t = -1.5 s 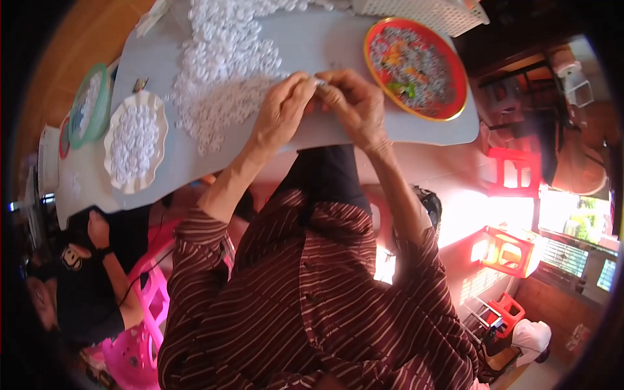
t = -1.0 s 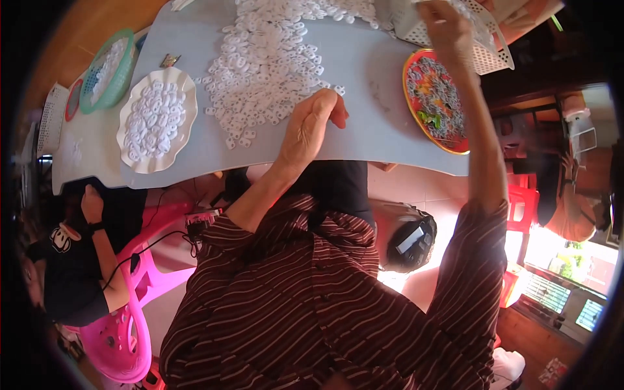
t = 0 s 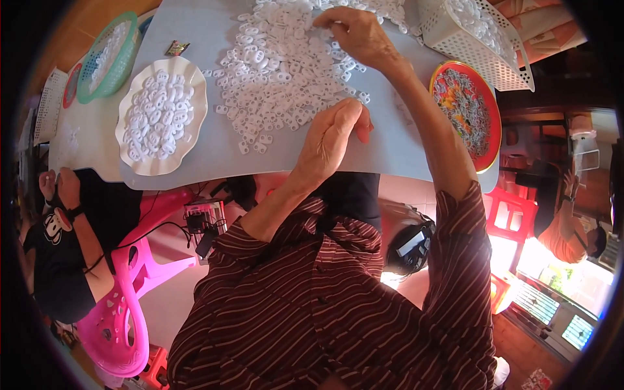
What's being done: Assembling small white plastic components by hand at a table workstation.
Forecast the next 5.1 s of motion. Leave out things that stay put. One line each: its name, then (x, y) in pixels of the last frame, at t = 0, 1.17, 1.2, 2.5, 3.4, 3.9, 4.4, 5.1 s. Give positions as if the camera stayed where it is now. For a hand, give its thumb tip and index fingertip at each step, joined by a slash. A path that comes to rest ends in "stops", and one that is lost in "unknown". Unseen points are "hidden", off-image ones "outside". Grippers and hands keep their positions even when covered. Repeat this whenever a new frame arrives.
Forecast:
flat white plastic plate with holes: hidden hidden hidden (363, 102) (368, 130) (371, 133) (374, 135) (370, 139)
left hand: (354, 103)/(360, 133) (361, 104)/(362, 130) (361, 103)/(362, 130) (360, 109)/(361, 107) (365, 126)/(363, 130) (365, 123)/(363, 128) (372, 131)/(367, 132) (370, 131)/(366, 136)
right hand: (331, 24)/(317, 19) (351, 58)/(345, 51) (351, 58)/(345, 51) (371, 109)/(369, 104) (409, 84)/(416, 86) (399, 100)/(395, 88) (387, 127)/(382, 119) (382, 138)/(382, 119)

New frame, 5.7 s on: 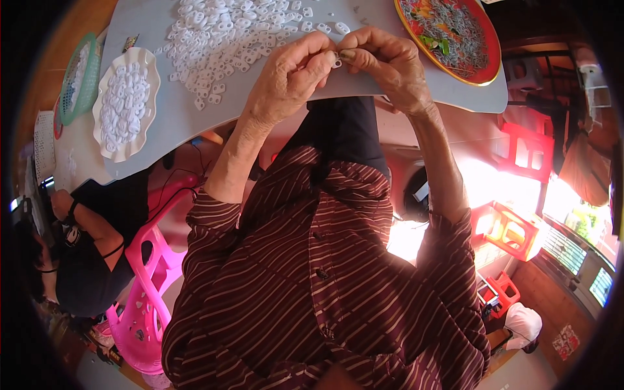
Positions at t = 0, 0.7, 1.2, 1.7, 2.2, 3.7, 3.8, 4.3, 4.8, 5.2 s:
flat white plastic plate with holes: (335, 61) (335, 58) (335, 48) (362, 43) (365, 37) (347, 41) (345, 41) (340, 44) (344, 43) (341, 48)
white oval plastic cap: (342, 28) (342, 28) (342, 28) (342, 28) (344, 28) (345, 23) (344, 24) (347, 30) (353, 32) (347, 41)
left hand: (332, 55)/(331, 61) (330, 58)/(335, 57) (333, 54)/(337, 47) (323, 32)/(327, 21) (335, 33)/(338, 25) (336, 16)/(325, 32) (336, 17)/(325, 31) (338, 22)/(331, 29) (343, 31)/(334, 35) (333, 31)/(326, 39)
right hand: (347, 55)/(342, 47) (342, 47)/(341, 49) (340, 39)/(342, 48) (368, 41)/(362, 42) (374, 36)/(366, 39) (349, 41)/(356, 24) (347, 43)/(354, 25) (347, 47)/(353, 24) (349, 45)/(355, 26) (335, 54)/(344, 32)

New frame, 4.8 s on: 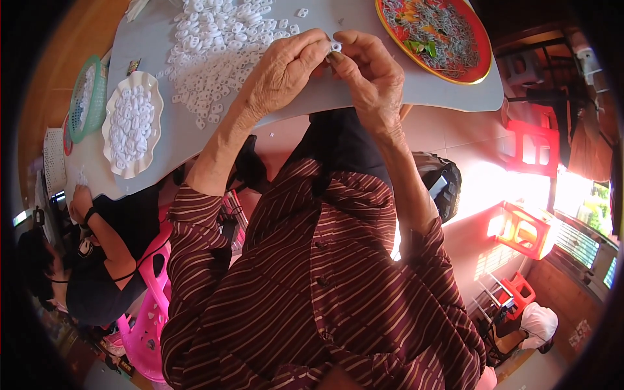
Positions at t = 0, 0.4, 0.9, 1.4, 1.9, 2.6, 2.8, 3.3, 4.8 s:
white oval plastic cap: (334, 46) (330, 55) (332, 63) (331, 58) hidden hidden hidden hidden hidden
left hand: (326, 45)/(319, 50) (317, 46)/(313, 54) (322, 57)/(320, 59) (322, 50)/(317, 65) (321, 68)/(320, 80) (331, 82)/(327, 85) (333, 84)/(330, 86) stops
right hand: (333, 58)/(338, 38) (321, 68)/(328, 46) (320, 72)/(332, 61) (328, 65)/(328, 56) outside (287, 38)/(284, 34) (283, 28)/(278, 21) (265, 18)/(264, 15) (288, 16)/(284, 10)

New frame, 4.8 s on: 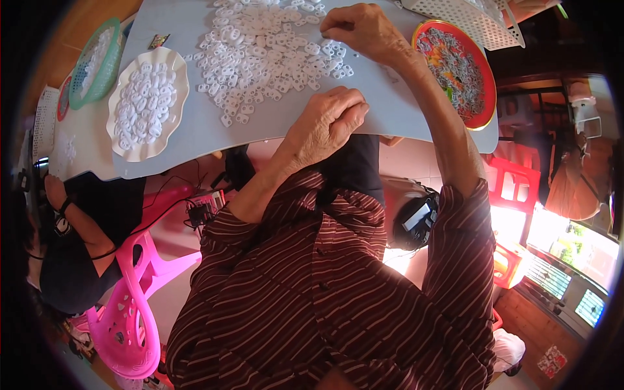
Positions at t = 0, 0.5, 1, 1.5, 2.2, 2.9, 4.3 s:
left hand: (361, 111)/(360, 111) (361, 109)/(358, 108) (361, 111)/(360, 108) (359, 99)/(354, 103) (355, 68)/(348, 74) (351, 72)/(350, 77) (356, 95)/(349, 101)
right hand: (330, 34)/(326, 28) (315, 48)/(314, 41) (310, 47)/(309, 39) (358, 51)/(351, 40) (365, 61)/(351, 60) (362, 69)/(353, 70) (392, 55)/(392, 55)

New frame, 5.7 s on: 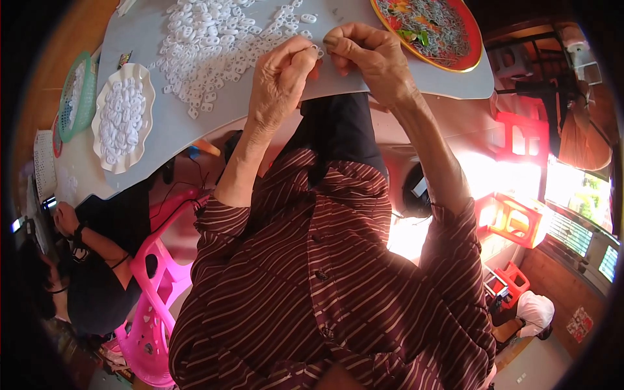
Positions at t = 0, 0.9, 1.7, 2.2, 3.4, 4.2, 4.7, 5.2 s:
left hand: (312, 51)/(312, 61) (312, 54)/(310, 62) (326, 58)/(313, 68) (319, 56)/(315, 59) (316, 57)/(313, 62) (323, 59)/(315, 67) stops

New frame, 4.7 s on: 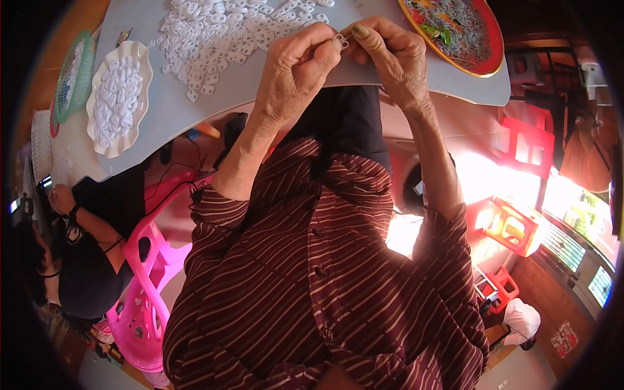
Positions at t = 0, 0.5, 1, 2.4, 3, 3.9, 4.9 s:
flat white plastic plate with holes: (342, 42) (338, 38) (340, 42) (344, 25) (359, 22) (343, 26) (342, 26)
left hand: (337, 45)/(331, 49) (337, 44)/(329, 47) (333, 43)/(328, 51) (323, 1)/outside (329, 5)/(340, 17) (330, 7)/(337, 21) (332, 8)/(330, 22)
right hand: (350, 32)/(345, 36) (342, 33)/(346, 33) (349, 32)/(344, 32) (349, 32)/(344, 30) (365, 21)/(358, 18) (348, 28)/(357, 7) (353, 27)/(353, 8)

